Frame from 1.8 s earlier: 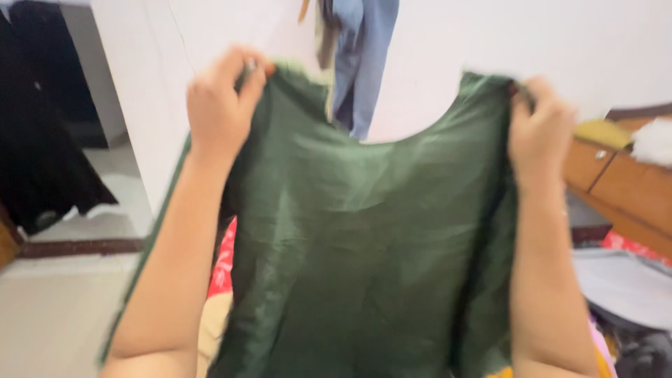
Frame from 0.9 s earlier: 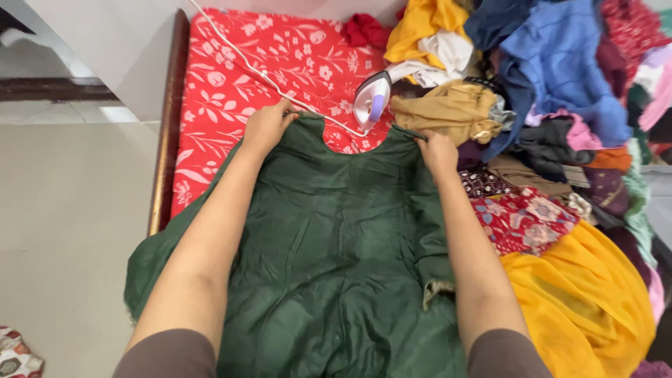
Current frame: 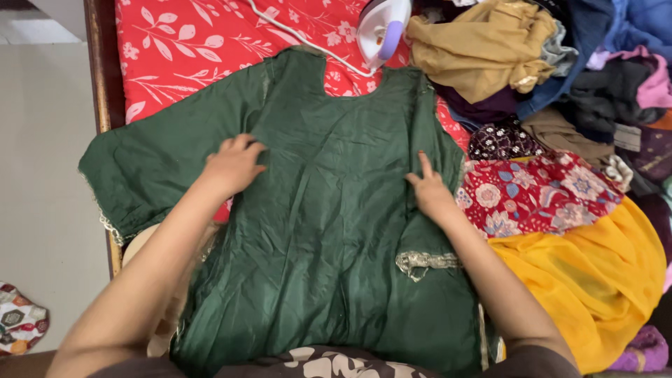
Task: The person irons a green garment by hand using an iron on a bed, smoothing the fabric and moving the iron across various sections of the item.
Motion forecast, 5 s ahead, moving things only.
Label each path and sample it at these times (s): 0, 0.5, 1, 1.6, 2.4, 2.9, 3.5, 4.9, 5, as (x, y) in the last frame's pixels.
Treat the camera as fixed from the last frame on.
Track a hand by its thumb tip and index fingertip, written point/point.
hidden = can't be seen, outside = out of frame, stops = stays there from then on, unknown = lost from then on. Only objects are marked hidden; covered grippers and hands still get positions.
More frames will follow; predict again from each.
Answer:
dark green garment: (331, 210) (335, 218) (324, 220) (317, 227) (340, 238) stops
white and purple iron: (382, 31) (382, 31) (385, 40) (393, 169) (431, 195) (423, 137) (425, 213) (394, 141) (397, 125)
left hand: (261, 173)/(260, 149) (258, 147)/(243, 144) (243, 153)/(220, 120) (230, 150)/(212, 121) (302, 214)/(302, 172) (298, 217)/(304, 171) (301, 217)/(306, 172) (308, 212)/(310, 170) (307, 212)/(309, 173)
right hand: (417, 198)/(406, 175) (466, 116)/(462, 105) (379, 64)/(393, 50) (404, 148)/(398, 159) (434, 164)/(438, 174) (427, 99)/(431, 121) (427, 189)/(425, 195) (402, 100)/(398, 120) (404, 80)/(402, 102)

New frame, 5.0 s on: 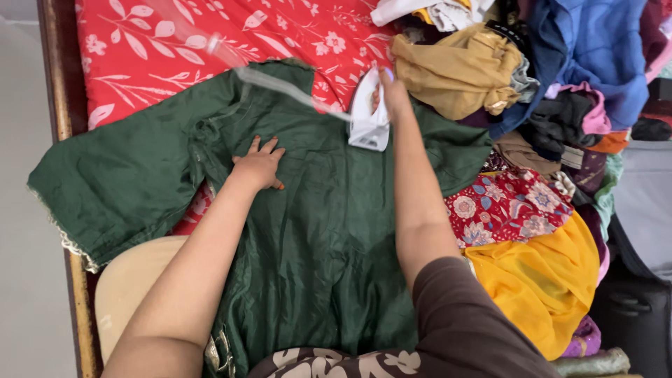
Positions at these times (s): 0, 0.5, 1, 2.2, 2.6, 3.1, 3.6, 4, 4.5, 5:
dark green garment: (313, 215) (313, 215) (313, 215) (313, 215) (313, 215) (313, 215) (303, 200) (302, 195) (303, 188) (303, 200)
white and purple iron: (371, 110) (388, 202) (406, 123) (353, 139) (339, 218) (314, 136) (292, 149) (285, 84) (272, 69) (259, 126)
left hand: (278, 190)/(281, 150) (277, 189)/(280, 148) (278, 190)/(281, 148) (272, 181)/(273, 143) (274, 176)/(272, 142) (261, 163)/(248, 140) (215, 130)/(191, 143) (210, 128)/(191, 112) (204, 122)/(193, 120) (200, 125)/(188, 117)
right hand: (383, 67)/(379, 89) (388, 178)/(386, 189) (412, 88)/(411, 108) (356, 104)/(355, 127) (337, 196)/(337, 207) (318, 97)/(317, 114) (290, 115)/(291, 133) (290, 32)/(288, 58) (277, 13)/(275, 39) (253, 88)/(257, 111)

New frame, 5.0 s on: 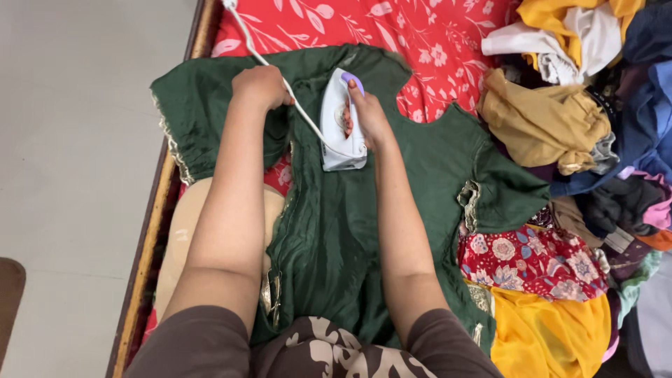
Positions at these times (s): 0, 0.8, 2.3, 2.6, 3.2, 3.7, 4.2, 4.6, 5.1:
dark green garment: (362, 205) (366, 220) (366, 220) (366, 220) (366, 220) (366, 220) (368, 215) (361, 204) (366, 209)
white and purple iron: (343, 121) (322, 157) (399, 202) (426, 176) (431, 191) (445, 224) (437, 231) (410, 215) (350, 179)
left hand: (289, 102)/(280, 92) (281, 3)/(270, 30) (332, 153)/(325, 154) (329, 131)/(328, 106) (367, 178)/(370, 137) (360, 182)/(364, 142) (295, 151)/(268, 132) (285, 135)/(272, 116) (278, 132)/(277, 131)
right hand: (352, 83)/(346, 105) (317, 126)/(320, 146) (414, 172)/(404, 186) (449, 144)/(437, 161) (449, 160)/(435, 171) (467, 199)/(454, 213) (437, 218)/(434, 217) (407, 211)/(410, 196) (337, 170)/(347, 160)

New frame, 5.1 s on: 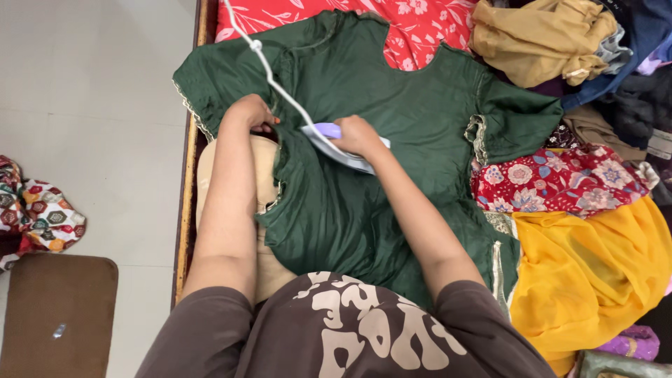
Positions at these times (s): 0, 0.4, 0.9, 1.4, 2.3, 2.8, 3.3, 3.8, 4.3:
dark green garment: (368, 173) (371, 169) (366, 168) (372, 172) (376, 159) stops
white and purple iron: (341, 146) (329, 146) (419, 162) (362, 143) (429, 154) (437, 100) (427, 155) (441, 57) (439, 1)
left hand: (275, 122)/(275, 122) (275, 109)/(269, 118) (276, 129)/(263, 128) (308, 95)/(298, 92) (334, 123)/(340, 87) (346, 119)/(342, 80) (338, 119)/(337, 89) (349, 125)/(344, 94) (349, 119)/(345, 91)
right hand: (326, 139)/(336, 129) (318, 140)/(325, 132) (416, 148)/(429, 144) (348, 134)/(359, 128) (431, 134)/(449, 137) (443, 73)/(459, 75) (425, 130)/(444, 134) (454, 46)/(459, 48) (427, 15)/(443, 6)

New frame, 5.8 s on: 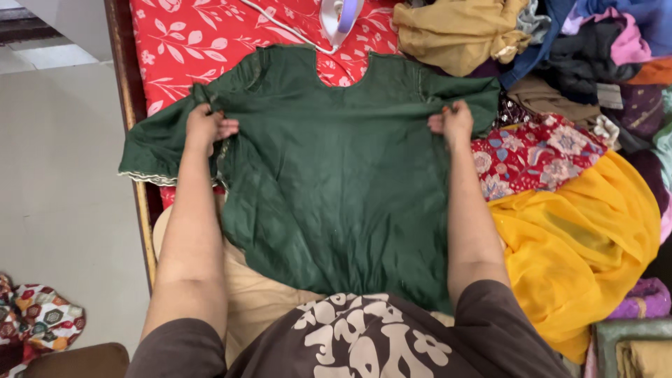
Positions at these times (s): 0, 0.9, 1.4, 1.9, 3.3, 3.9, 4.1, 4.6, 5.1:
dark green garment: (336, 168) (342, 154) (335, 180) (327, 187) (328, 165) (331, 177) stops
white and purple iron: (340, 16) (340, 16) (340, 16) (340, 16) (367, 23) (374, 165) (366, 161) (318, 153) (301, 150)
left hand: (221, 114)/(223, 112) (252, 158)/(200, 144) (234, 173)/(233, 173) (223, 192)/(212, 180) (248, 138)/(230, 129) (233, 137)/(224, 137) (228, 135)/(221, 132) (234, 145)/(221, 140) (215, 139)/(219, 137)
right hand: (445, 106)/(448, 104) (383, 219)/(392, 185) (419, 220)/(431, 192) (438, 224)/(437, 218) (360, 20)/(371, 12) (362, 163)/(366, 151) (353, 159)/(353, 148) (298, 151)/(300, 137) (282, 148)/(283, 135)

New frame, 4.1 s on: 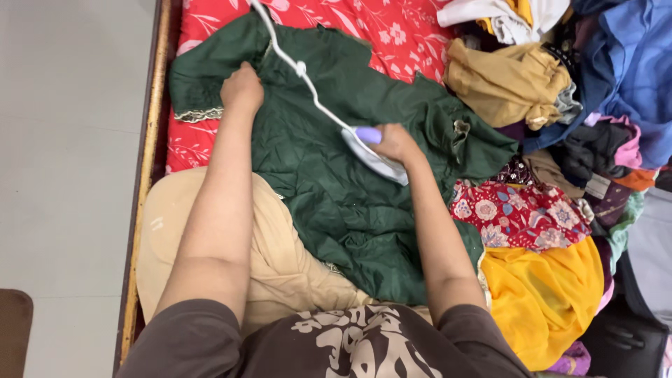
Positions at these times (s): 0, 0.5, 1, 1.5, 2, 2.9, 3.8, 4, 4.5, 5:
dark green garment: (346, 158) (344, 160) (351, 157) (344, 162) (345, 173) (380, 170) (380, 170) (380, 170) (410, 176) (415, 177)
white and purple iron: (374, 153) (334, 130) (317, 122) (365, 151) (333, 147) (350, 155) (370, 169) (378, 161) (392, 161) (386, 162)
left hand: (255, 77)/(248, 71) (260, 91)/(247, 80) (243, 77)/(247, 76) (261, 92)/(261, 88) (256, 80)/(259, 82) (290, 117)/(293, 128) (330, 178)/(326, 168) (421, 199)/(418, 190) (422, 180)/(421, 161) (420, 178)/(418, 164)
right hand: (371, 147)/(373, 136) (326, 120)/(330, 107) (308, 111)/(313, 99) (351, 144)/(354, 133) (319, 138)/(325, 127) (350, 148)/(359, 138) (435, 173)/(419, 170) (424, 161)/(411, 160) (466, 190)/(466, 184) (496, 199)/(517, 191)

